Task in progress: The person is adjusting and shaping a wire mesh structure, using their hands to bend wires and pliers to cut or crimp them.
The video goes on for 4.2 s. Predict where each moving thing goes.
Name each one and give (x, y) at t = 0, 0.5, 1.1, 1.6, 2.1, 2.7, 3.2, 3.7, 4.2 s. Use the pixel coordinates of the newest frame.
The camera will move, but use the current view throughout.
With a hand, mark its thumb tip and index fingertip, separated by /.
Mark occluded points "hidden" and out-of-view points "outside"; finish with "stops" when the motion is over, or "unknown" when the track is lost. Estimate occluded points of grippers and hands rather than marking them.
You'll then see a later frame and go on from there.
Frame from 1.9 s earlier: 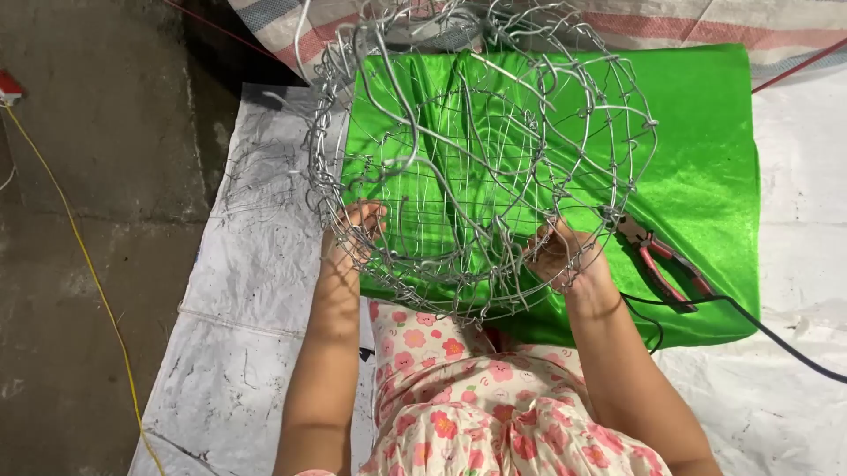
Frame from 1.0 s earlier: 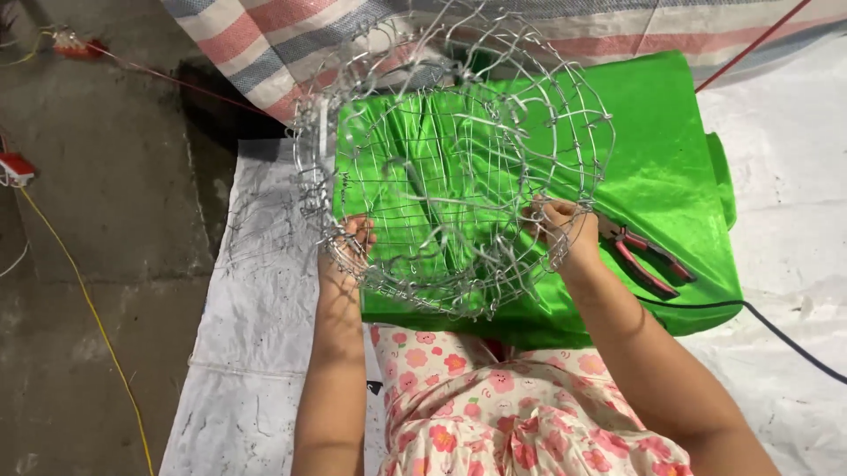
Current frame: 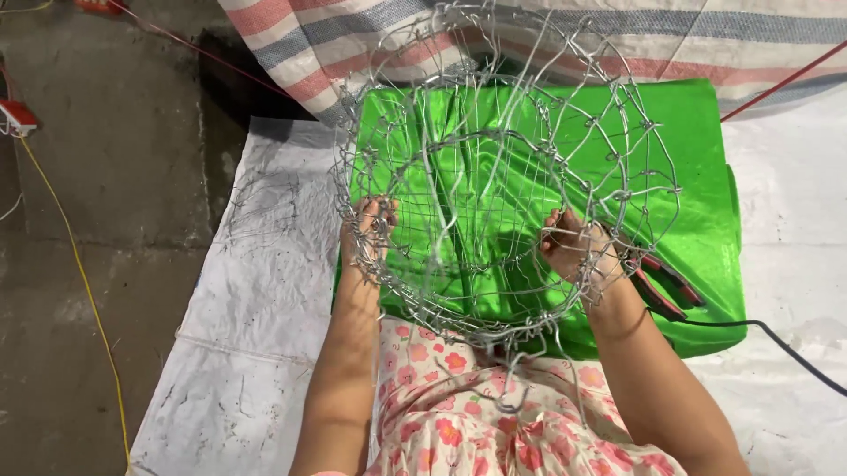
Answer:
silver wire mesh basket: (500, 182) (506, 177) (454, 180) (459, 177) (477, 182) (493, 186) (508, 192) stops
left hand: (375, 206)/(374, 203) (380, 203)/(377, 207) (368, 201)/(365, 202) (366, 206)/(363, 208) (368, 205)/(363, 207) (369, 194)/(371, 195) (374, 192)/(367, 194) stops
right hand: (573, 206)/(559, 209) (574, 209)/(565, 211) (556, 206)/(552, 214) (555, 198)/(559, 196) (552, 198)/(561, 197) (552, 201)/(558, 206) (548, 209)/(546, 211) (553, 213)/(550, 219) (555, 206)/(557, 217)

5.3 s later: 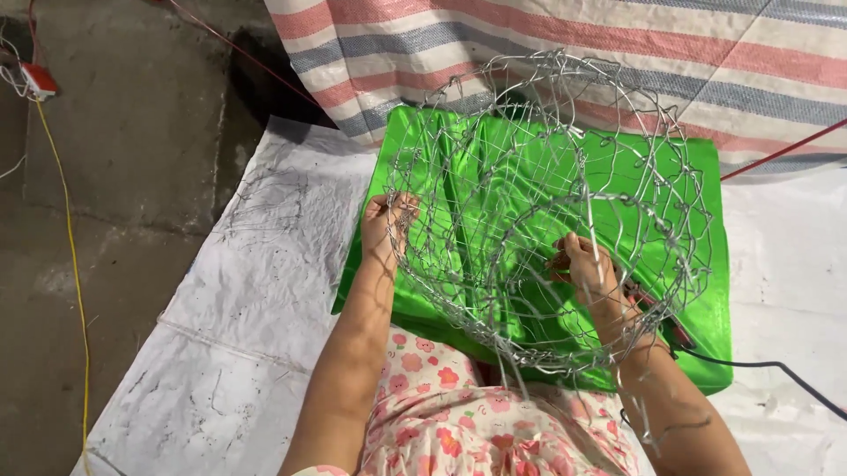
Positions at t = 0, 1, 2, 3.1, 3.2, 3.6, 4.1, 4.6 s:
silver wire mesh basket: (545, 218) (506, 182) (453, 139) (466, 139) (462, 146) (454, 183) (448, 145) (473, 148)
left hand: (403, 196)/(394, 198) (388, 205)/(384, 204) (459, 216)/(468, 212) (387, 210)/(439, 181) (395, 208)/(446, 183) (406, 201)/(457, 173) (418, 206)/(466, 181) (462, 227)/(490, 220)
right hand: (560, 230)/(545, 242) (563, 231)/(560, 235) (663, 184)/(642, 183) (408, 287)/(382, 264) (399, 288)/(368, 264) (586, 349)/(643, 347) (542, 272)/(587, 256) (548, 210)/(592, 201)

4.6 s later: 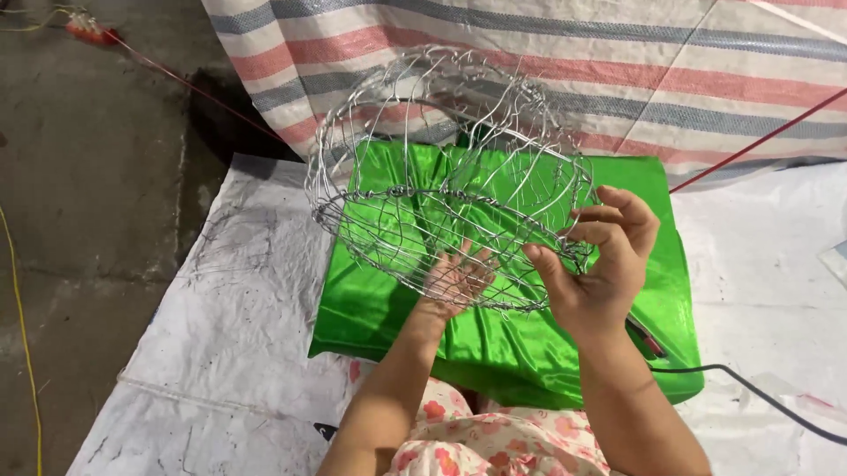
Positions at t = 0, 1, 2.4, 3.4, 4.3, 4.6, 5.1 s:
silver wire mesh basket: (450, 180) (451, 208) (457, 211) (459, 213) (468, 212) stops
red and black handled pliers: (642, 335) (642, 335) (642, 335) (658, 313) (666, 275) (652, 278) (636, 290)
left hand: (443, 252)/(470, 243) (517, 220)/(531, 188) (508, 241)/(506, 217) (510, 245)/(494, 224) (530, 264)/(518, 250) stops
right hand: (528, 244)/(568, 235) (513, 251)/(556, 235) (623, 261)/(641, 248) (635, 326)/(613, 318) (620, 310)/(621, 250) (617, 314)/(613, 251) (596, 320)/(611, 283)

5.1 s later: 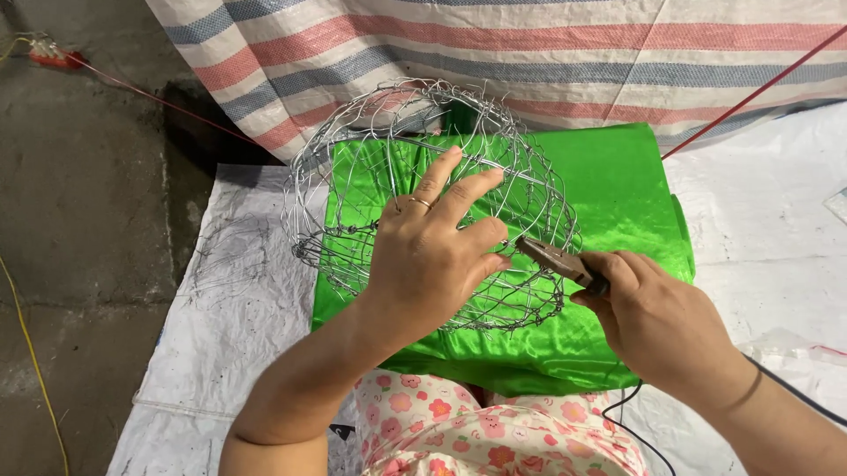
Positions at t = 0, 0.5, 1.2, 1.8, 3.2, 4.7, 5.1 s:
silver wire mesh basket: (431, 205) (432, 206) (437, 209) (437, 208) (433, 209) (404, 198) (392, 201)
red and black handled pliers: (592, 278) (604, 281) (624, 311) (623, 324) (614, 306) (561, 356) (539, 344)
left hand: (503, 254)/(489, 240) (506, 260)/(492, 248) (512, 261)/(499, 259) (513, 264)/(500, 259) (506, 268)/(497, 261) (445, 254)/(443, 225) (434, 260)/(415, 244)
right hand: (582, 299)/(594, 260) (607, 311)/(618, 315) (617, 335)/(617, 352) (604, 340)/(607, 360) (626, 336)/(627, 334) (564, 373)/(543, 374) (549, 367)/(524, 363)

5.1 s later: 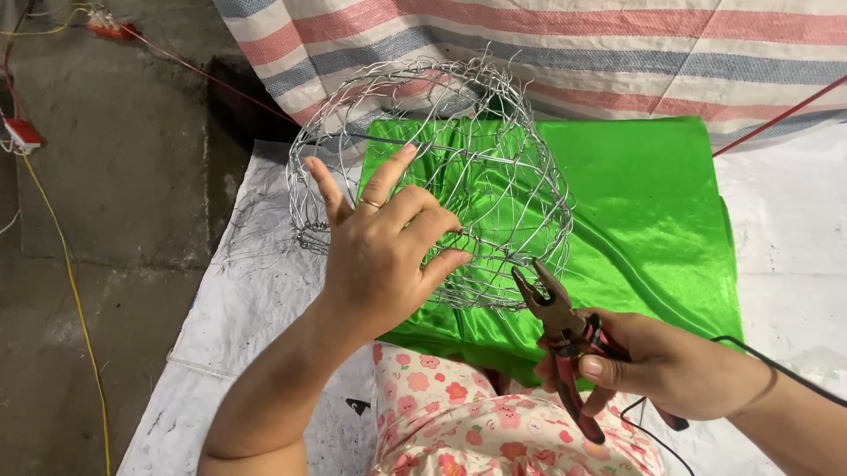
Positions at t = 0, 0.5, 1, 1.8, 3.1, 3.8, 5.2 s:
silver wire mesh basket: (431, 185) (443, 190) (456, 190) (461, 193) (460, 199) (445, 194) (448, 209)
red and black handled pliers: (576, 344) (606, 312) (608, 300) (628, 312) (659, 316) (559, 351) (578, 340)
left hand: (469, 249)/(452, 231) (490, 268)/(470, 257) (512, 268)/(496, 272) (524, 278)/(506, 284) (512, 292)/(494, 298) (488, 269)/(449, 272) (453, 288)/(456, 284)
right hand: (582, 368)/(553, 362) (609, 344)/(604, 316) (623, 331)/(631, 297) (642, 335)/(659, 327) (662, 342)/(662, 357) (567, 369)/(519, 309) (579, 370)/(536, 311)

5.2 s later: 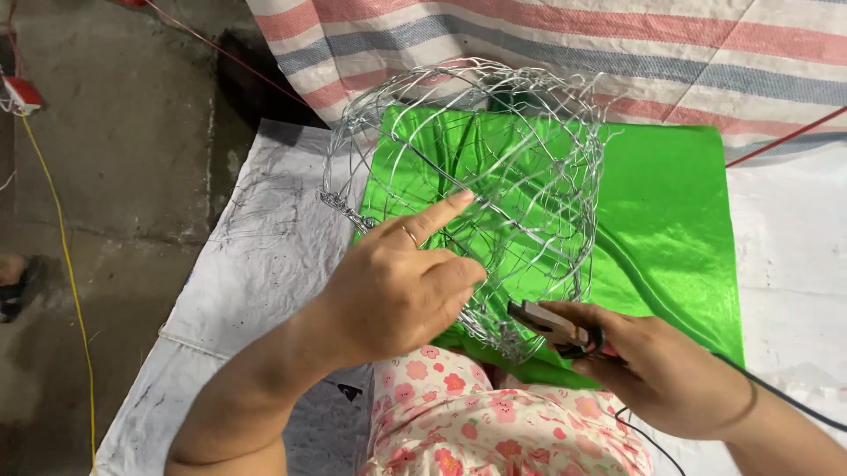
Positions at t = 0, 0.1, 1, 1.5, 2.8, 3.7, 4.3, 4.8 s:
silver wire mesh basket: (470, 201) (481, 207) (491, 203) (485, 203) (487, 204) (510, 191) (518, 198) (507, 195)
red and black handled pliers: (586, 342) (598, 352) (608, 352) (604, 353) (612, 366) (627, 395) (636, 388) (647, 381)
left hand: (469, 282)/(474, 278) (480, 293)/(481, 293) (514, 302)/(516, 303) (511, 314)/(500, 301) (520, 308)/(505, 308) (530, 314)/(506, 325) (526, 321)/(505, 332) (535, 320)/(553, 317)
right hand: (585, 372)/(546, 311) (601, 382)/(561, 327) (623, 373)/(612, 340) (618, 388)/(632, 368) (615, 399)/(625, 376) (624, 416)/(636, 435) (620, 407)/(644, 418) (651, 397)/(622, 409)

